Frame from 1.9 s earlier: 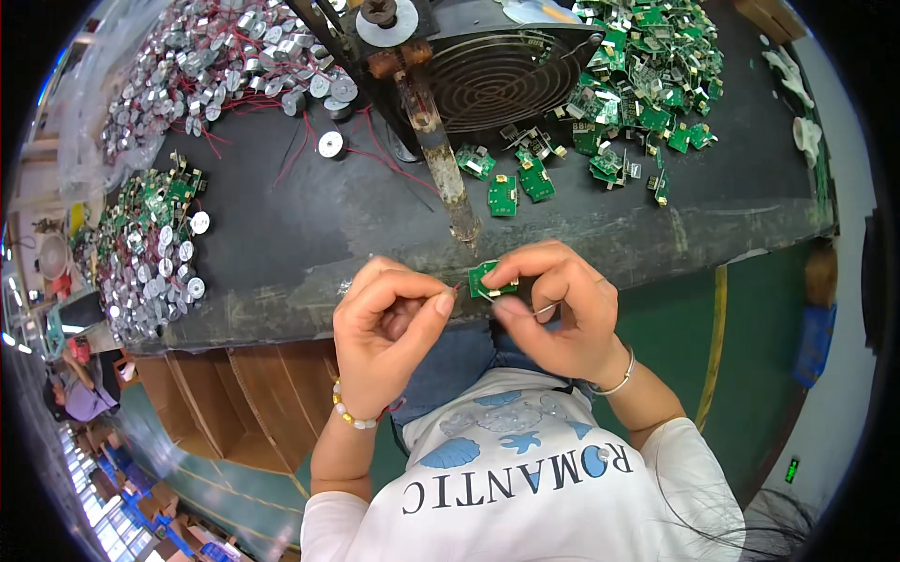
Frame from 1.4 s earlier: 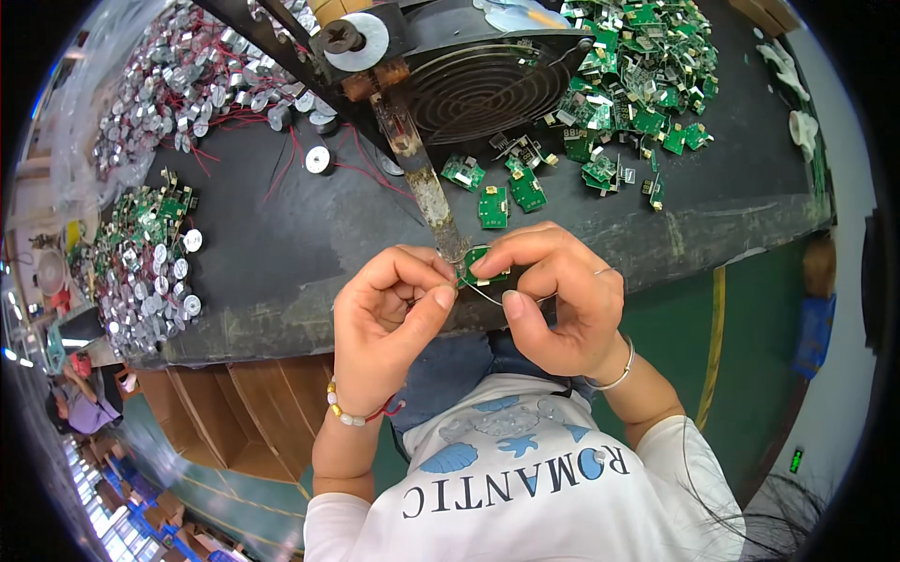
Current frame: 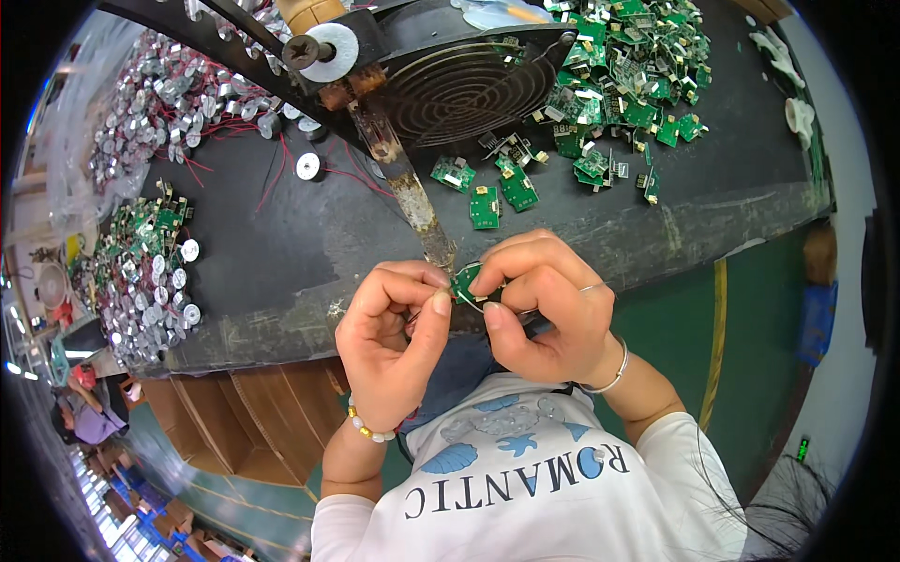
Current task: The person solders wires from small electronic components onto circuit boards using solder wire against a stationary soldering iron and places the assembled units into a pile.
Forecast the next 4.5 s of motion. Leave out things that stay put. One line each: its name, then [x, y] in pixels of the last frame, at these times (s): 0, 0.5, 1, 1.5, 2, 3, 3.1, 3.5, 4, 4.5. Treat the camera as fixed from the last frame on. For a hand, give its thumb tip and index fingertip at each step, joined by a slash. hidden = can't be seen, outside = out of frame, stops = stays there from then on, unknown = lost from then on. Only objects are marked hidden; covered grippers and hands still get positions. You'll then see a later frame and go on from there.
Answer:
solder wire: [472, 302] [500, 311] [497, 343] [492, 313] [488, 283] [482, 320] [480, 308] [480, 294] stops
green circuit board: [484, 208] [484, 208] [484, 208] [484, 208] [511, 282] [476, 283] [476, 279] [474, 263] [469, 274] [474, 279]
round silver component with wires: [308, 166] [308, 166] [447, 343] [382, 328] [320, 310] [357, 285] hidden hidden hidden hidden
left hand: [443, 301]/[432, 302] [190, 242]/[177, 216] [457, 356]/[439, 329] [406, 346]/[401, 341] [420, 308]/[414, 313] [454, 304]/[447, 299] [450, 298]/[443, 293] [441, 285]/[430, 276] [439, 292]/[428, 286] [443, 299]/[431, 292]
right hand: [489, 306]/[513, 310] [519, 332]/[527, 323] [488, 346]/[512, 338] [511, 283]/[541, 291] [521, 288]/[545, 295] [499, 313]/[525, 315] [501, 306]/[524, 311] [498, 292]/[521, 300] [495, 302]/[517, 311] [488, 299]/[508, 309]

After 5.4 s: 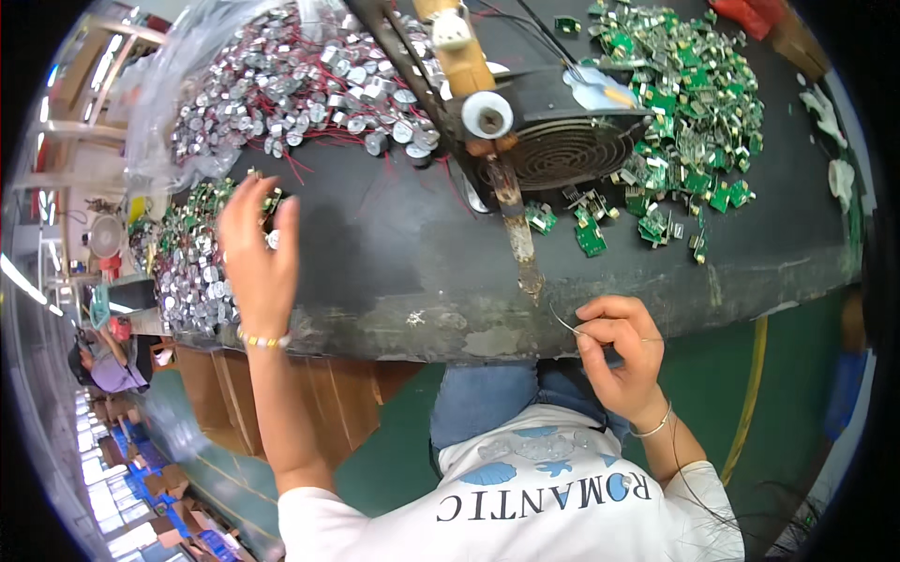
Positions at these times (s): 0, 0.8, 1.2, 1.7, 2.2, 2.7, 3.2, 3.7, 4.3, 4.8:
solder wire: [565, 325] [557, 316] [554, 320] [578, 342] [556, 393] [581, 345] [603, 296] [572, 347] [551, 324] [547, 332]
green circuit board: [589, 237] [589, 237] [589, 237] [589, 237] [589, 237] [589, 237] [594, 269] [562, 307] [550, 298] [547, 299]
round silver component with wires: hidden [397, 215] [397, 215] [355, 243] [494, 389] [444, 355] [397, 319] [413, 316] hidden hidden
left hand: [288, 200]/[262, 175] [386, 154]/[329, 97] [345, 121]/[320, 122] [355, 269]/[342, 239] [505, 409]/[479, 375] [494, 387]/[491, 373] [473, 329]/[467, 329] [500, 332]/[495, 327] [515, 320]/[509, 312] [517, 327]/[513, 314]
right hand: [586, 333]/[588, 336] [576, 327]/[582, 328] [570, 331]/[579, 333] [602, 348]/[597, 348] [549, 391]/[564, 383] [559, 355]/[580, 358] [595, 281]/[617, 289] [567, 323]/[595, 334] [573, 322]/[587, 333] [566, 331]/[585, 336]

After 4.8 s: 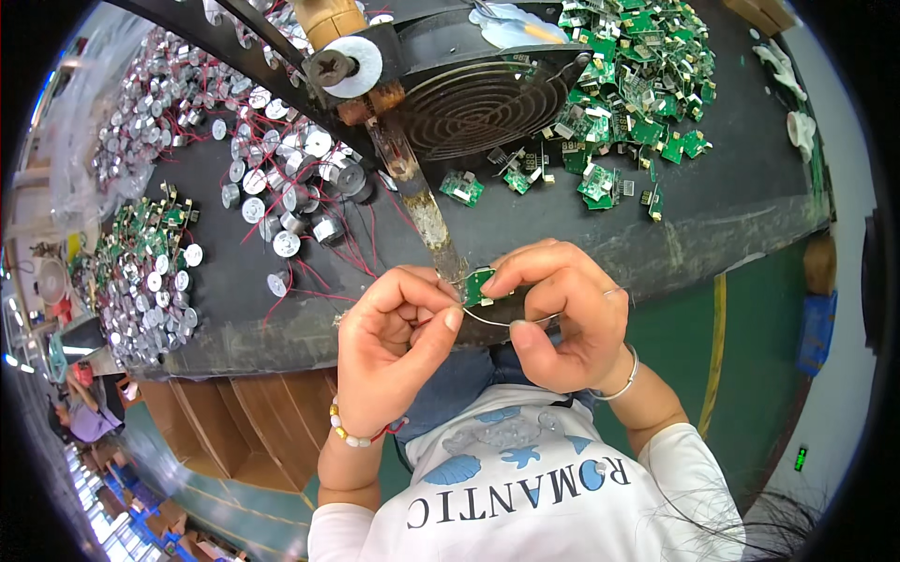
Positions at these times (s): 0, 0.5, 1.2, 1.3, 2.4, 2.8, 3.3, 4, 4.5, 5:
solder wire: [488, 322] [490, 308] [486, 311] [486, 311] [522, 298] [518, 332] [508, 322] [483, 395] [529, 277] [566, 271]
green circuit board: [481, 287] [486, 282] [481, 295] [482, 295] [498, 293] [491, 335] hidden hidden hidden hidden
green circuit board: hidden hidden hidden hidden [596, 188] [596, 188] [596, 188] [596, 188] [559, 242] [548, 249]
round silver component with wires: [278, 284] [278, 284] [278, 284] [278, 284] [278, 284] [278, 284] [275, 288] [312, 312] [343, 330] [343, 328]
left hand: [454, 319]/[446, 306] [449, 314]/[438, 303] [449, 311]/[435, 300] [448, 309]/[434, 300] outside [430, 358]/[426, 349] [267, 293]/[250, 262] [474, 404]/[468, 370] [432, 329]/[427, 327] [442, 324]/[437, 319]
right hand: [510, 318]/[533, 321] [507, 306]/[527, 314] [501, 316]/[520, 320] [500, 315]/[519, 319] [533, 297]/[543, 304] [535, 330]/[545, 338] [533, 330]/[532, 326] [486, 370]/[518, 376] [556, 277]/[572, 278] [545, 266]/[575, 272]

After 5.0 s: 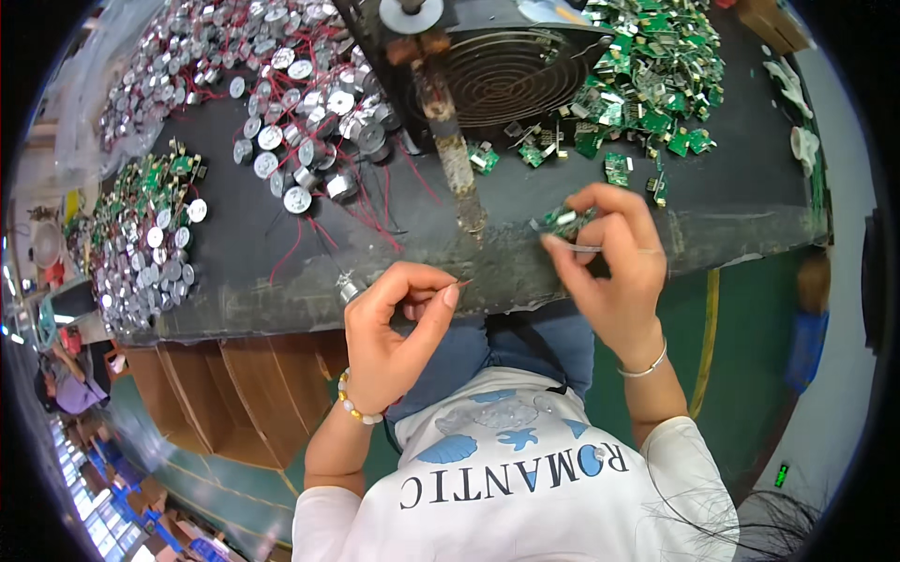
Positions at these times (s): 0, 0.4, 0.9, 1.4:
solder wire: [574, 247] [538, 276] [536, 273] [527, 295]
green circuit board: [560, 222] [543, 256] [537, 268] [496, 266]
left hand: [448, 291]/[444, 285] [453, 296]/[447, 292] [453, 297]/[447, 292] [468, 287]/[465, 281]
right hand: [553, 242]/[583, 248] [534, 264]/[564, 277] [529, 275]/[549, 283] [519, 302]/[553, 299]

